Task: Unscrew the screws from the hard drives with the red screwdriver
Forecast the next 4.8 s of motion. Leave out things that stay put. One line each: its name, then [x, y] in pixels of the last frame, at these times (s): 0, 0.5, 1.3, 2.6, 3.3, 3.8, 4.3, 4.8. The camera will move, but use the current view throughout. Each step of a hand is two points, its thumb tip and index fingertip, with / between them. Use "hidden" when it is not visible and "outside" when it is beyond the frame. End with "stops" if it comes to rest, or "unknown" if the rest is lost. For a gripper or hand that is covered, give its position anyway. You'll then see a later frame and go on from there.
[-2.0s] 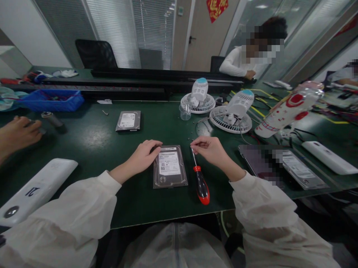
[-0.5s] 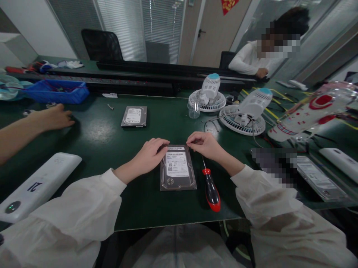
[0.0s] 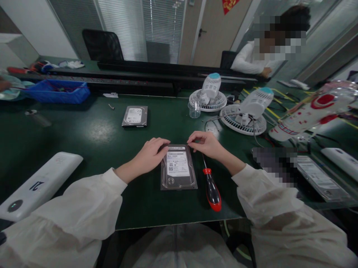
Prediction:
hard drive with white label: [178, 166] [178, 166] [178, 172] [179, 177] stops
left hand: [167, 147]/[170, 144] [167, 147]/[170, 144] [169, 152]/[173, 149] [168, 151]/[172, 154] stops
right hand: [186, 146]/[188, 145] [184, 145]/[184, 145] [189, 143]/[184, 145] [191, 144]/[189, 146] [194, 148]/[193, 149] [187, 153]/[188, 153] stops

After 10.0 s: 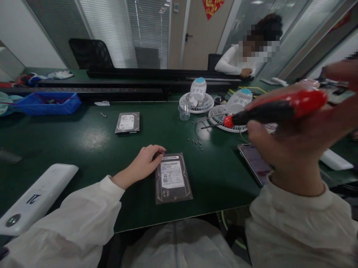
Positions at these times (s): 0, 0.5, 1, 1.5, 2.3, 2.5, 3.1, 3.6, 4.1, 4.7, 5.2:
red and black screwdriver: hidden [206, 120] [201, 119] [199, 120] [187, 119] [188, 120] [223, 137] [207, 177] stops
left hand: [162, 155]/[165, 153] [174, 155]/[177, 146] [173, 156]/[180, 147] [174, 156]/[180, 148] [173, 155]/[180, 148] [174, 155]/[180, 148] [173, 154]/[178, 153] stops

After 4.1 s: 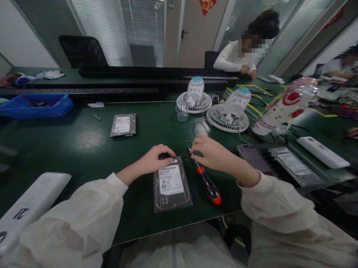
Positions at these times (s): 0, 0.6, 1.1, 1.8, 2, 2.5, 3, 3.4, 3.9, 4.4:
small metal screw: hidden hidden hidden [192, 140] [186, 150] [179, 156] stops
right hand: [192, 157]/[192, 156] [193, 141]/[194, 143] [193, 141]/[191, 143] [192, 141]/[193, 142] [186, 149]/[188, 150] [180, 156]/[181, 157] [178, 155]/[181, 157] [178, 155]/[181, 157] [178, 156]/[181, 158] [190, 149]/[194, 151]

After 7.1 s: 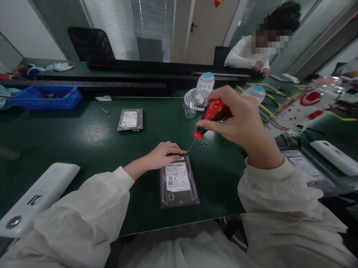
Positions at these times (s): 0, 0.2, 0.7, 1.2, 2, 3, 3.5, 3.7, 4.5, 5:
right hand: [196, 120]/[202, 104] [203, 105]/[197, 96] [192, 114]/[190, 98] [203, 114]/[195, 103] [205, 115]/[197, 108] [195, 115]/[199, 107] [200, 115]/[196, 107] [199, 115]/[194, 106] [199, 112]/[201, 100] [194, 115]/[199, 102]

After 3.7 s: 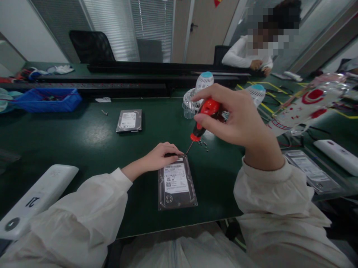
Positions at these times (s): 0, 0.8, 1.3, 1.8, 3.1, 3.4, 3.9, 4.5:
right hand: [195, 115]/[190, 106] [195, 112]/[197, 100] [190, 116]/[195, 102] [194, 110]/[196, 104] [202, 112]/[189, 92] [197, 113]/[192, 91] [203, 111]/[191, 99] [191, 113]/[188, 83]

